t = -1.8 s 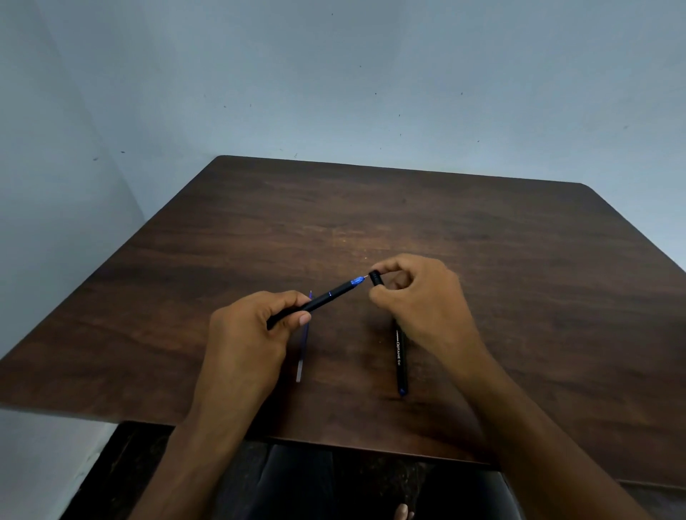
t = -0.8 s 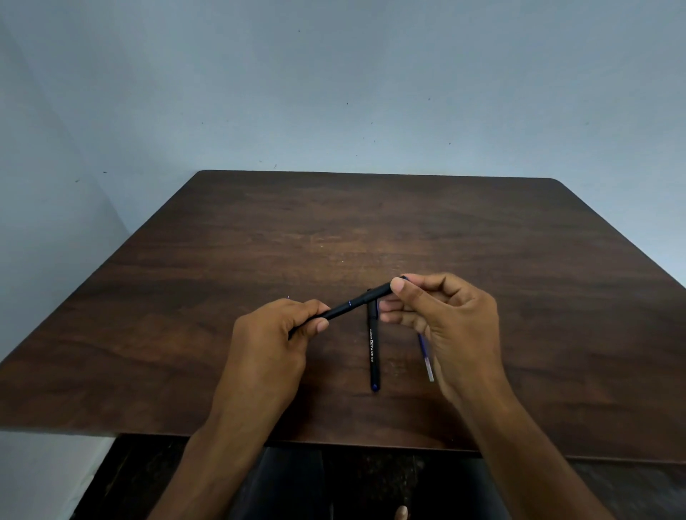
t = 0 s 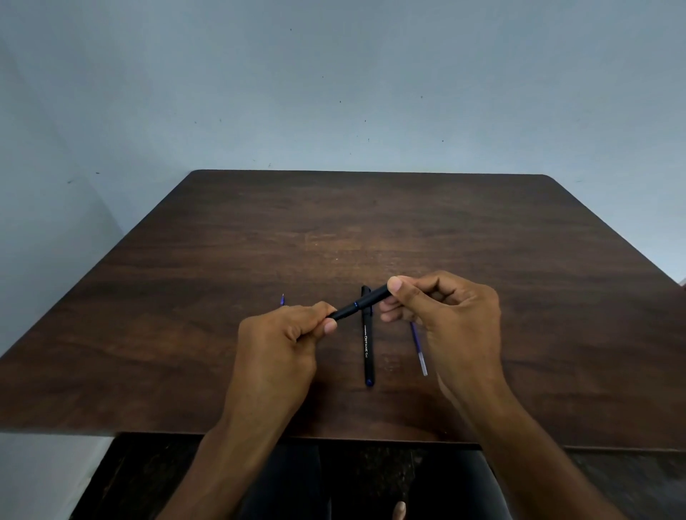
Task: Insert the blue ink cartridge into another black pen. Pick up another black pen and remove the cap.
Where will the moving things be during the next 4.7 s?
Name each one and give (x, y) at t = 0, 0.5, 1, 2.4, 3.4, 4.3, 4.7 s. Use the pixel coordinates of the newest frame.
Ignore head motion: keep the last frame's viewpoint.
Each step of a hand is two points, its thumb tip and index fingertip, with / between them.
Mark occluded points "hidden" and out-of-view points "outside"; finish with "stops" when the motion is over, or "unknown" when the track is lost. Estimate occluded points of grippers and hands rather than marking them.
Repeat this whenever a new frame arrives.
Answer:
black pen: (343, 312) (348, 300) (440, 304) (494, 345) (482, 340) stops
black pen cap: (376, 295) (380, 279) (464, 257) (492, 304) (472, 300) stops
black pen barrel: (368, 344) (368, 344) (368, 344) (368, 344) (381, 358) (401, 306) (400, 308)
black pen cap: (367, 307) (367, 307) (367, 307) (367, 307) (363, 295) (360, 280) (360, 279)
left hand: (331, 321)/(341, 302) (340, 308)/(352, 312) (423, 310)/(425, 324) (372, 279)/(367, 272) (344, 285)/(343, 278) (358, 283)/(366, 281) (357, 280)/(365, 281)
right hand: (397, 279)/(396, 286) (393, 272)/(393, 271) (434, 269)/(439, 274) (452, 313)/(482, 323) (358, 310)/(375, 314) (374, 289)/(362, 310) (369, 289)/(358, 297)

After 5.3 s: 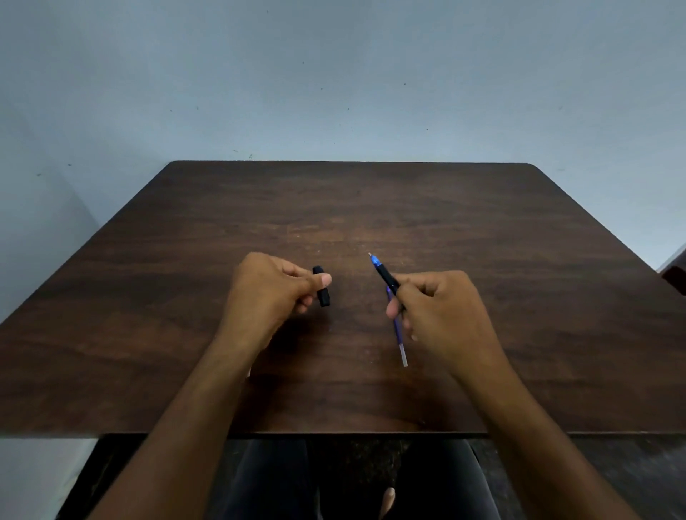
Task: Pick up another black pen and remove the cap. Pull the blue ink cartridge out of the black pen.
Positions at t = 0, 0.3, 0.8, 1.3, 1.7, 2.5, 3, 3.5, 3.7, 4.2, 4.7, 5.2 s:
black pen barrel: (399, 292) (399, 293) (393, 297) (388, 298) (396, 313) (393, 305) stops
black pen cap: (322, 286) (335, 295) (341, 298) (345, 302) stops
black and blue pen tip section: (383, 271) (382, 272) (375, 278) (369, 280) (370, 275) (349, 273) (349, 272) (348, 272) (343, 270) (350, 270) (341, 269) (338, 269)
left hand: (330, 275)/(318, 284) (349, 283)/(333, 294) (358, 283)/(331, 296) (364, 281)/(330, 298) (358, 258)/(362, 275) (354, 261)/(352, 267) (350, 272)/(358, 261) (357, 273)/(364, 255) (354, 275)/(359, 262) (346, 276)/(362, 255) (344, 265)/(350, 254) (348, 256)/(338, 262)
right hand: (408, 293)/(392, 319) (401, 288)/(386, 288) (395, 296)/(380, 291) (387, 298)/(373, 297) (386, 292)/(371, 284) (364, 295)/(356, 290) (363, 290)/(360, 277) (362, 292)/(358, 276) (359, 292)/(357, 275) (363, 291)/(359, 276) (358, 292)/(357, 274) (357, 292)/(357, 274)

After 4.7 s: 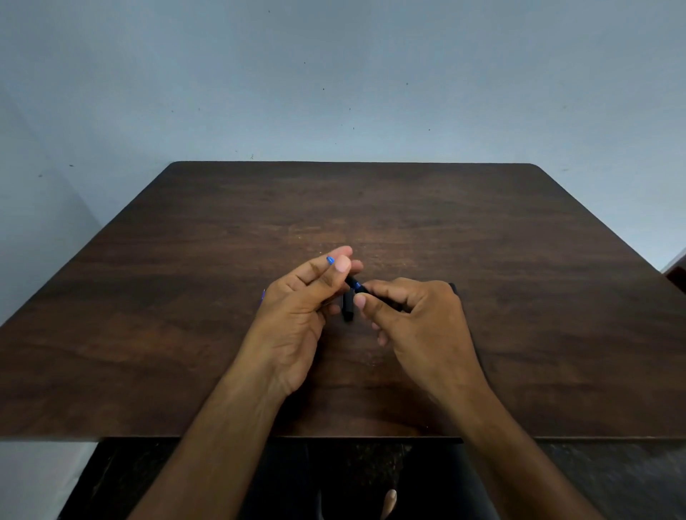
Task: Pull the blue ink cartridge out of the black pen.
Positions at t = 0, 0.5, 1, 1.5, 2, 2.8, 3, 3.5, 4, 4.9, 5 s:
black pen barrel: (394, 306) (395, 305) (399, 305) (408, 305) (416, 304) (416, 305) (417, 305) (409, 301) (397, 300) (373, 307) (373, 308)
black and blue pen tip section: (343, 272) (341, 272) (333, 264) (313, 248) (329, 317) (338, 324) (337, 327) (333, 334) stops
blue ink cartridge: hidden hidden (352, 285) (351, 280) (361, 278) (362, 277) (362, 277) (359, 275) (338, 262) (254, 321) (254, 331)
left hand: (346, 267)/(353, 256) (351, 259)/(341, 265) (337, 258)/(342, 260) (318, 240)/(319, 250) (348, 309)/(332, 317) (354, 324)/(326, 321) (356, 314)/(330, 316) (359, 272)/(357, 274) (320, 238)/(324, 245) (263, 279)/(256, 287) (262, 286)/(253, 296)
right hand: (361, 295)/(359, 277) (360, 295)/(360, 277) (360, 295)/(355, 271) (372, 298)/(367, 283) (381, 294)/(374, 279) (381, 295)/(375, 281) (382, 294)/(376, 280) (371, 290)/(367, 274) (363, 293)/(359, 274) (346, 301)/(339, 289) (342, 302)/(336, 290)

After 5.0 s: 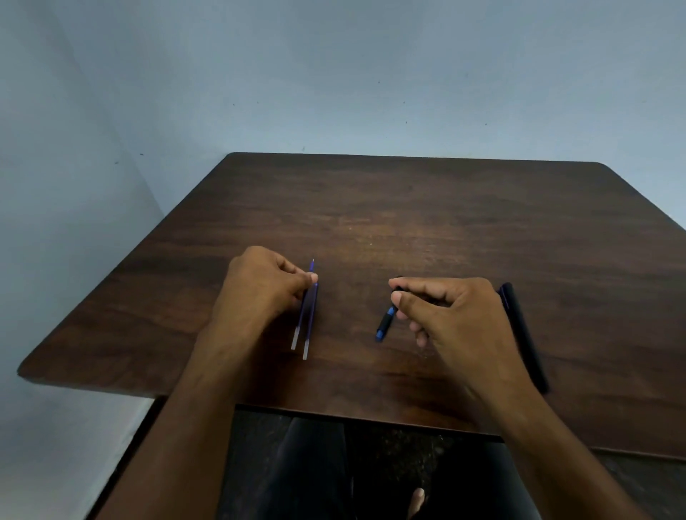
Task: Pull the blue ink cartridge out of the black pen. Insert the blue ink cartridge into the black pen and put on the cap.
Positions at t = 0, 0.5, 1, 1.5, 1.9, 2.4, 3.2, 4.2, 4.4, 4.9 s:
black pen barrel: (431, 300) (420, 321) (420, 324) (428, 320) (421, 308) (434, 286) (399, 301) (398, 306) (396, 305) (392, 302)
blue ink cartridge: (485, 351) (485, 351) (485, 351) (485, 351) (485, 351) (485, 351) (477, 319) (499, 269) (487, 276) (470, 282)
left hand: (318, 272)/(309, 281) (316, 281)/(304, 292) (315, 280)/(303, 291) (336, 268)/(326, 277) (418, 279)/(413, 272) (447, 292)/(440, 273) (413, 306)/(425, 292) (413, 308)/(424, 292) (412, 305)/(424, 291) (406, 302)/(420, 289)
right hand: (400, 293)/(394, 280) (400, 288)/(396, 289) (401, 292)/(397, 295) (408, 283)/(404, 285) (432, 270)/(429, 267) (460, 269)/(457, 285) (440, 306)/(468, 320) (468, 273)/(467, 282) (453, 279)/(453, 290) (459, 272)/(456, 278)

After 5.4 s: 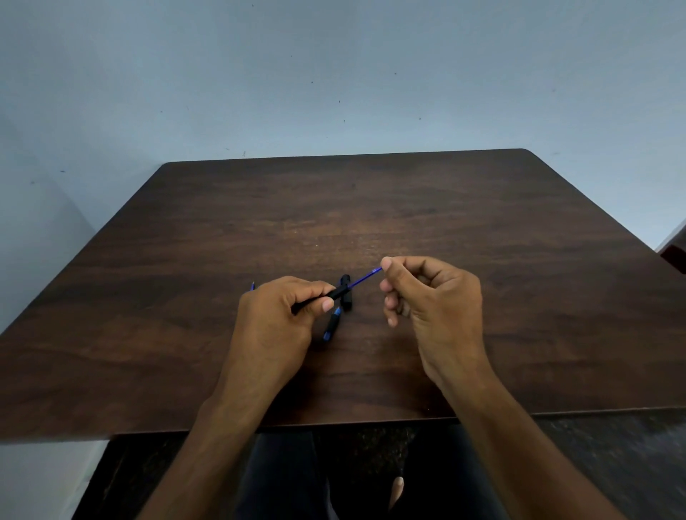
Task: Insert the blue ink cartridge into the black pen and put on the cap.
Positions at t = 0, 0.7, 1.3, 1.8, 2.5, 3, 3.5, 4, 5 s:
black pen barrel: (317, 299) (282, 300) (291, 303) (309, 303) (310, 305) (309, 302) (326, 304) (326, 304) (321, 302)
black and blue pen tip section: (332, 325) (327, 331) (398, 285) (411, 282) (401, 283) (388, 286) (375, 293) (376, 293) (362, 293)
blue ink cartridge: (363, 279) (325, 278) (337, 283) (356, 287) (354, 289) (346, 293) hidden hidden hidden
left hand: (329, 299)/(337, 284) (289, 299)/(294, 280) (298, 302)/(306, 284) (311, 303)/(323, 287) (314, 303)/(326, 289) (309, 297)/(324, 286) (326, 300)/(339, 290) (327, 302)/(340, 295) (320, 299)/(333, 293)
right hand: (388, 261)/(384, 269) (328, 321)/(307, 312) (389, 285)/(377, 268) (390, 280)/(382, 271) (381, 283)/(372, 274) (382, 296)/(379, 278) (367, 304)/(365, 284) (367, 302)/(364, 285) (377, 297)/(374, 282)

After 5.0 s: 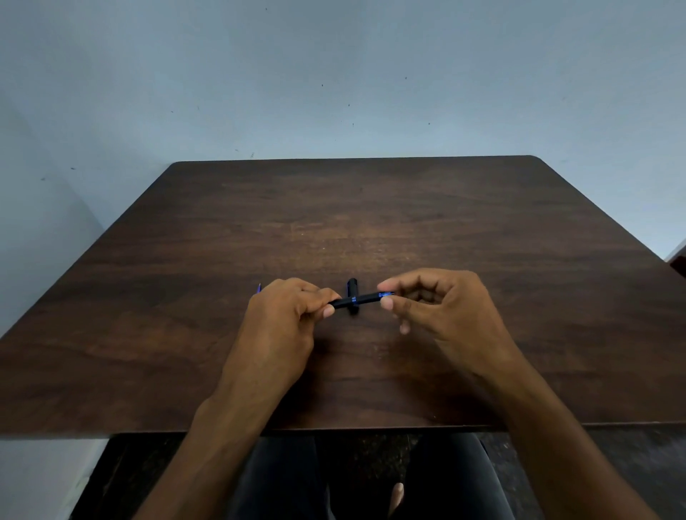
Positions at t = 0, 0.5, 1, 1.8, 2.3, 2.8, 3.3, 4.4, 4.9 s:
black pen barrel: (329, 306) (336, 309) (335, 309) (337, 310) (335, 307) (333, 308) (335, 306) (297, 295) (287, 304)
black and blue pen tip section: (371, 298) (375, 303) (374, 301) (375, 304) (374, 298) (374, 300) (375, 297) (334, 282) (330, 284)
left hand: (328, 302)/(342, 298) (333, 306)/(349, 294) (333, 304)/(348, 293) (335, 301)/(350, 289) (333, 307)/(346, 301) (330, 304)/(344, 305) (334, 302)/(341, 309) (293, 296)/(304, 286) (293, 304)/(304, 287)
right hand: (386, 303)/(383, 287) (386, 279)/(392, 315) (387, 284)/(394, 308) (386, 281)/(393, 314) (390, 303)/(385, 287) (386, 310)/(384, 281) (388, 303)/(387, 287) (357, 279)/(364, 280) (341, 293)/(353, 290)

